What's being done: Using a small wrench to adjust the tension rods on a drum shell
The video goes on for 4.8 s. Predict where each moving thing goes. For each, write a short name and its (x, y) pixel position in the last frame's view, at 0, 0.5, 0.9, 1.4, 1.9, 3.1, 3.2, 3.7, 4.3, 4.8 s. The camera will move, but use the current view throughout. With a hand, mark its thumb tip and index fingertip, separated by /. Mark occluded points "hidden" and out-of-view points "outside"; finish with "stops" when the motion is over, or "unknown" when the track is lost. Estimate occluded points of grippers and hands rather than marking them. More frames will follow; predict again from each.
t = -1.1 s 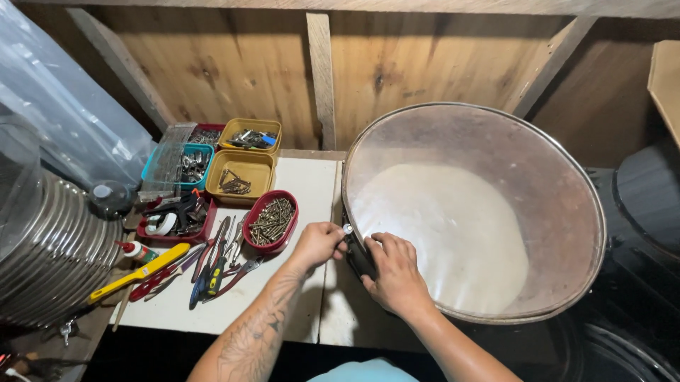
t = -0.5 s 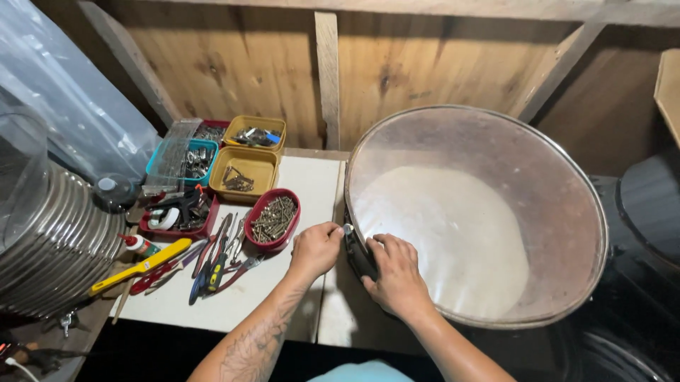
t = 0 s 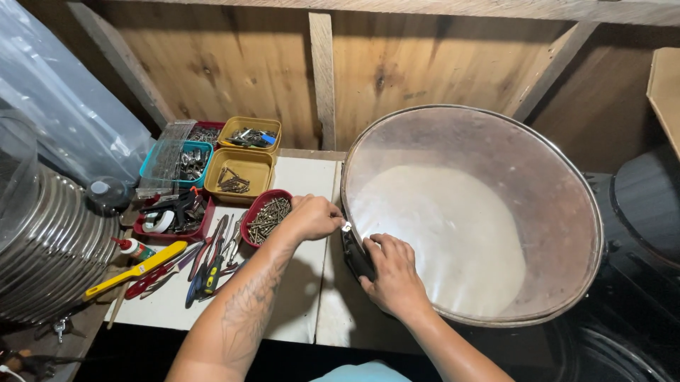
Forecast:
small silver wrench: (336, 221) (353, 266) (332, 230) (351, 230) (350, 224) (355, 231) (354, 230) (334, 228) (321, 206) (337, 229)
left hand: (346, 220)/(344, 221) (351, 236)/(351, 244) (341, 231)/(338, 229) (350, 232)/(344, 224) (354, 228)/(342, 227) (350, 226)/(347, 224) (351, 223)/(348, 225) (334, 230)/(335, 226) (333, 218)/(334, 221) (342, 235)/(331, 233)

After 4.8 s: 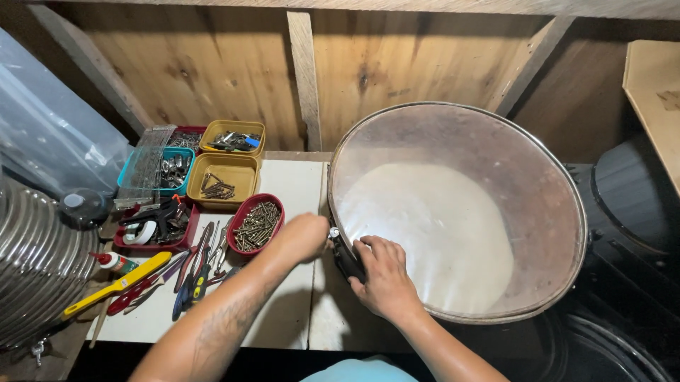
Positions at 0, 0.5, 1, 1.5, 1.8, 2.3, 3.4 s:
small silver wrench: (325, 235) (322, 232) (337, 228) (340, 225) (339, 227) (336, 229) (325, 240)
left hand: (331, 241)/(319, 238) (332, 236)/(323, 240) (340, 227)/(331, 241) (343, 229)/(331, 232) (340, 230)/(331, 232) (339, 237)/(332, 231) (327, 246)/(333, 231)
right hand: (354, 280)/(357, 244) (356, 284)/(357, 246) (356, 282)/(357, 244) (355, 283)/(357, 245) (355, 283)/(357, 244) (355, 283)/(356, 245) (334, 238)/(330, 231)

